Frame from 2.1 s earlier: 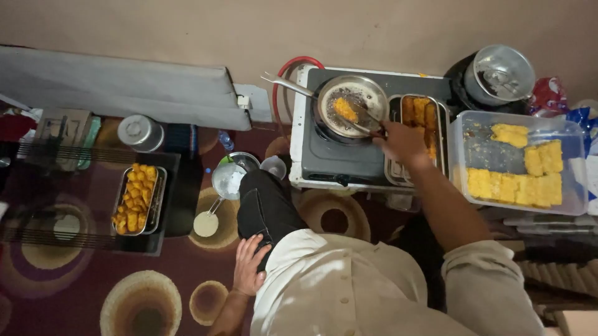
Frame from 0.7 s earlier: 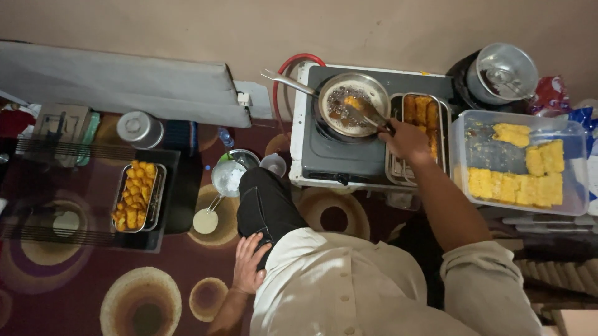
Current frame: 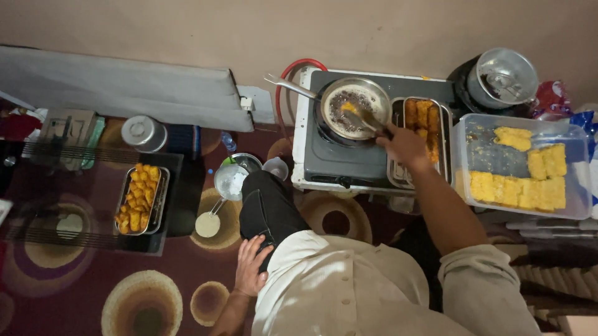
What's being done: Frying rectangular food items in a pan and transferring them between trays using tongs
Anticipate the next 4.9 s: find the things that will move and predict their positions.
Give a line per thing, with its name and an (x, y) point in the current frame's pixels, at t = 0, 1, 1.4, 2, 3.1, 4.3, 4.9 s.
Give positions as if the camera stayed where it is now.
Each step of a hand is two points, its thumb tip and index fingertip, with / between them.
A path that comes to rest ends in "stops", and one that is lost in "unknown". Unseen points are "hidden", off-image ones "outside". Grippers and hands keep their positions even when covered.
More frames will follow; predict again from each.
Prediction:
metal tongs with black handles: (370, 121) (370, 124) (380, 117) (375, 124) (381, 113) (368, 123) (363, 122)
golden-brown breaded roll: (349, 108) (349, 111) (348, 110) (351, 108) (361, 102) (341, 108) (342, 109)
right hand: (376, 136)/(384, 125) (374, 140)/(384, 127) (388, 135)/(398, 133) (383, 138)/(390, 135) (390, 131)/(401, 126) (376, 138)/(385, 125) (362, 136)/(374, 125)

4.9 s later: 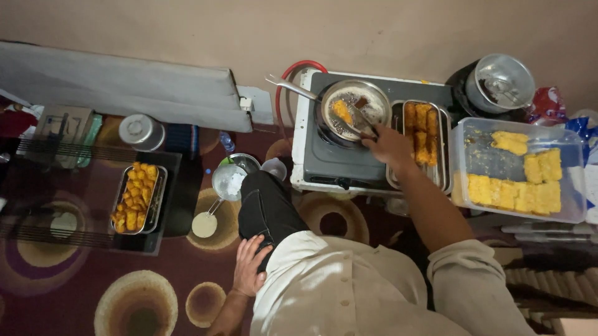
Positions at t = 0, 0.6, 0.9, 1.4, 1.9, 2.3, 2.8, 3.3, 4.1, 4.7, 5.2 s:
metal tongs with black handles: (363, 124) (380, 116) (385, 109) (378, 121) (372, 119) (361, 125) (362, 123) (369, 116) (371, 117) (369, 121) (417, 135)
golden-brown breaded roll: (342, 111) (353, 105) (354, 111) (355, 109) (347, 108) (349, 110) (346, 106) (356, 97) (358, 94) (354, 101) (405, 107)
right hand: (361, 138)/(374, 127) (388, 134)/(397, 128) (397, 130)/(405, 127) (385, 136)/(392, 126) (379, 134)/(386, 129) (365, 138)/(373, 132) (370, 139)/(375, 136) (377, 137)/(378, 132) (376, 135)/(374, 129) (372, 140)/(372, 135) (414, 155)/(416, 151)

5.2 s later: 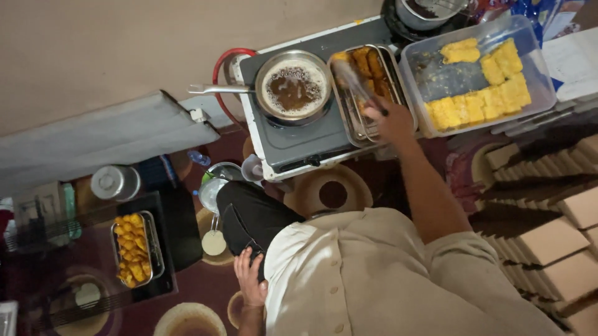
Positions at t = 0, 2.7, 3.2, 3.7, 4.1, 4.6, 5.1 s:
metal tongs with black handles: (360, 88) (491, 83) (469, 86) (459, 79) (410, 70) (308, 95) (324, 79)
golden-brown breaded roll: (340, 62) (363, 63) stops
yellow breaded roll: (462, 56) (463, 61) (446, 69) (443, 62) (389, 58) (286, 97) (290, 87)
right hand: (364, 109)/(367, 103) (497, 96)/(508, 81) (476, 106)/(487, 93) (471, 98)/(477, 92) (430, 96)/(427, 90) (323, 101)/(326, 88) (342, 93)/(346, 82)

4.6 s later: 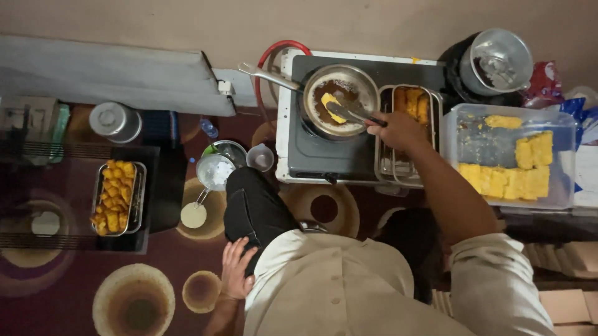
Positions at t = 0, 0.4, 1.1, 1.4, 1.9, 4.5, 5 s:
metal tongs with black handles: (355, 114) (378, 105) (372, 111) (464, 126) (484, 166) (472, 155) (472, 155)
yellow breaded roll: (334, 107) (342, 100) stops
right hand: (370, 125)/(375, 113) (391, 125)/(397, 115) (384, 132)/(391, 118) (461, 150)/(463, 144) (481, 189)/(498, 182) (460, 199)/(460, 193) (472, 190)/(481, 187)

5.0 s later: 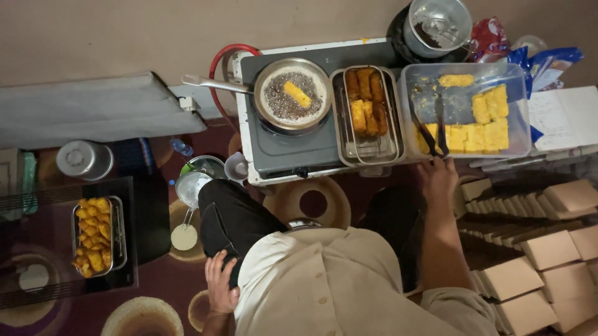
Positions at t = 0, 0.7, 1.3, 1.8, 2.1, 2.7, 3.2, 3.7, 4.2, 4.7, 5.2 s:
left hand: (235, 289)/(236, 259) (236, 291)/(233, 260) (223, 218)/(204, 218) (249, 192)/(207, 185) (244, 186)/(205, 179) (241, 183)/(210, 178) (241, 181)/(211, 180) (240, 184)/(210, 181) (232, 184)/(208, 182) (233, 183)/(208, 180) (230, 180)/(208, 177)
right hand: (437, 158)/(445, 153) (383, 191)/(384, 182) (436, 240)/(432, 218) (412, 234)/(389, 221) (406, 234)/(386, 221) (408, 245)/(390, 220) (408, 242)/(390, 218) (411, 253)/(391, 217) (416, 254)/(389, 216) (412, 254)/(389, 216) (411, 248)/(390, 215)

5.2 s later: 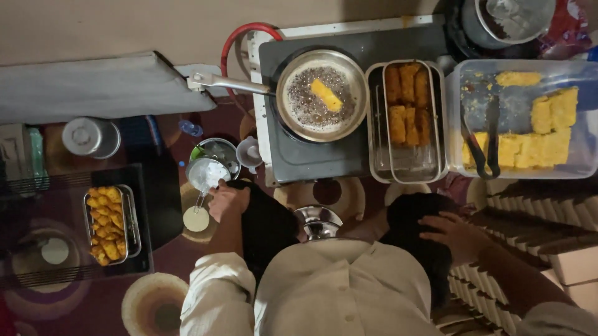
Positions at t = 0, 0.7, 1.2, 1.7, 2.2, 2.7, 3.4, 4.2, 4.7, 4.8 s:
left hand: (247, 189)/(223, 183) (248, 188)/(224, 184) (245, 192)/(222, 189) (254, 224)/(227, 204) (245, 313)/(244, 319) (282, 286)/(285, 283) (285, 279)/(288, 276) stops
right hand: (437, 268)/(419, 236) (441, 270)/(419, 235) (440, 271)/(418, 231) (454, 242)/(435, 219) (469, 152)/(493, 144) (428, 198)/(440, 204) (385, 196)/(395, 198) (385, 201)/(394, 201) stops

